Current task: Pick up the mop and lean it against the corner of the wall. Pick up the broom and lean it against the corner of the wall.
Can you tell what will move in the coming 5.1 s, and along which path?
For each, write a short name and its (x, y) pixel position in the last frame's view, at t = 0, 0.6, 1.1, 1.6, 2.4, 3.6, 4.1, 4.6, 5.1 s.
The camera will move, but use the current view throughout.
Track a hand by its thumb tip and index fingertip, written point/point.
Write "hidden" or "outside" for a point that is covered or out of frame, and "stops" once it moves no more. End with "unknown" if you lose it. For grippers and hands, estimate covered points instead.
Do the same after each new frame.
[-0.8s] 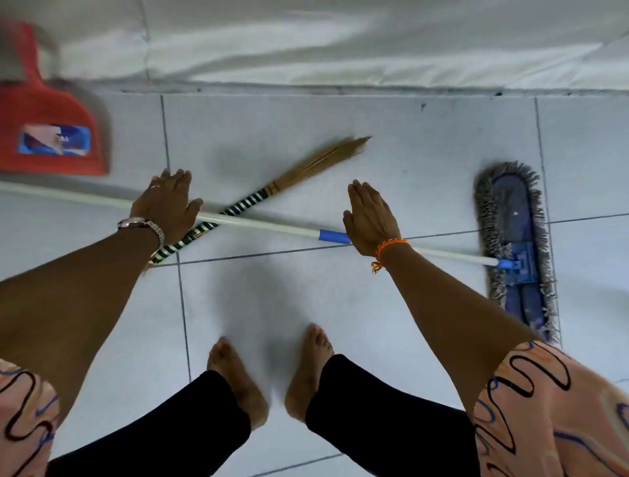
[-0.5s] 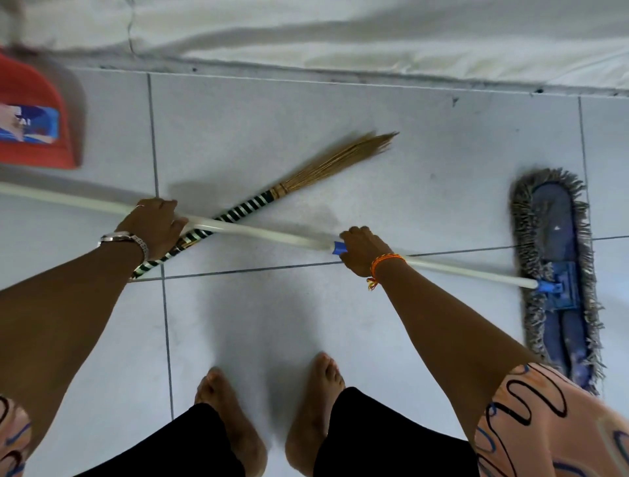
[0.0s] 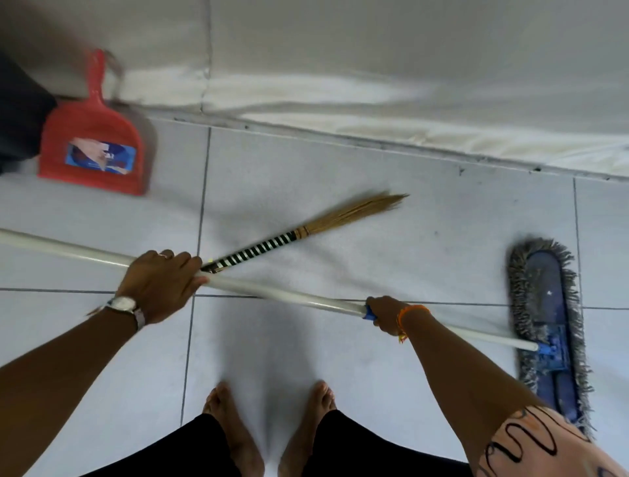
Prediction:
right hand: (375, 317)/(373, 316) outside/(609, 277) unknown

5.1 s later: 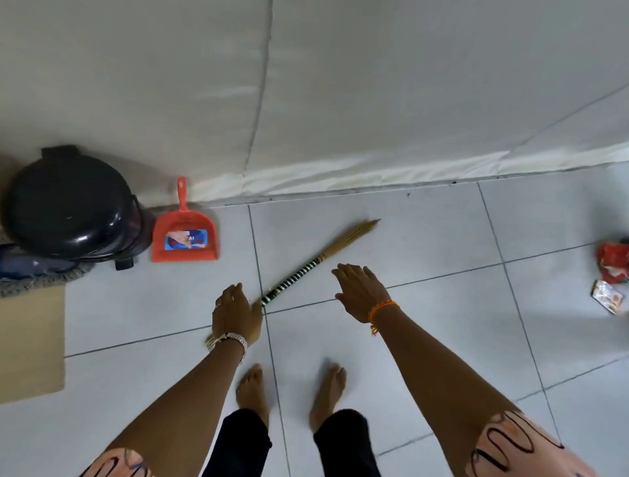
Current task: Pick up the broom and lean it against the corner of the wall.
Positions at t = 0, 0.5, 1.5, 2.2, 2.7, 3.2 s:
straw broom with striped handle: (295, 277) (289, 280) (185, 237) hidden outside outside
left hand: (258, 300)/(239, 284) (262, 307)/(256, 300) (60, 172)/outside unknown
right hand: (339, 290)/(338, 265) (313, 270)/(306, 256) (254, 249)/(240, 244) outside outside outside

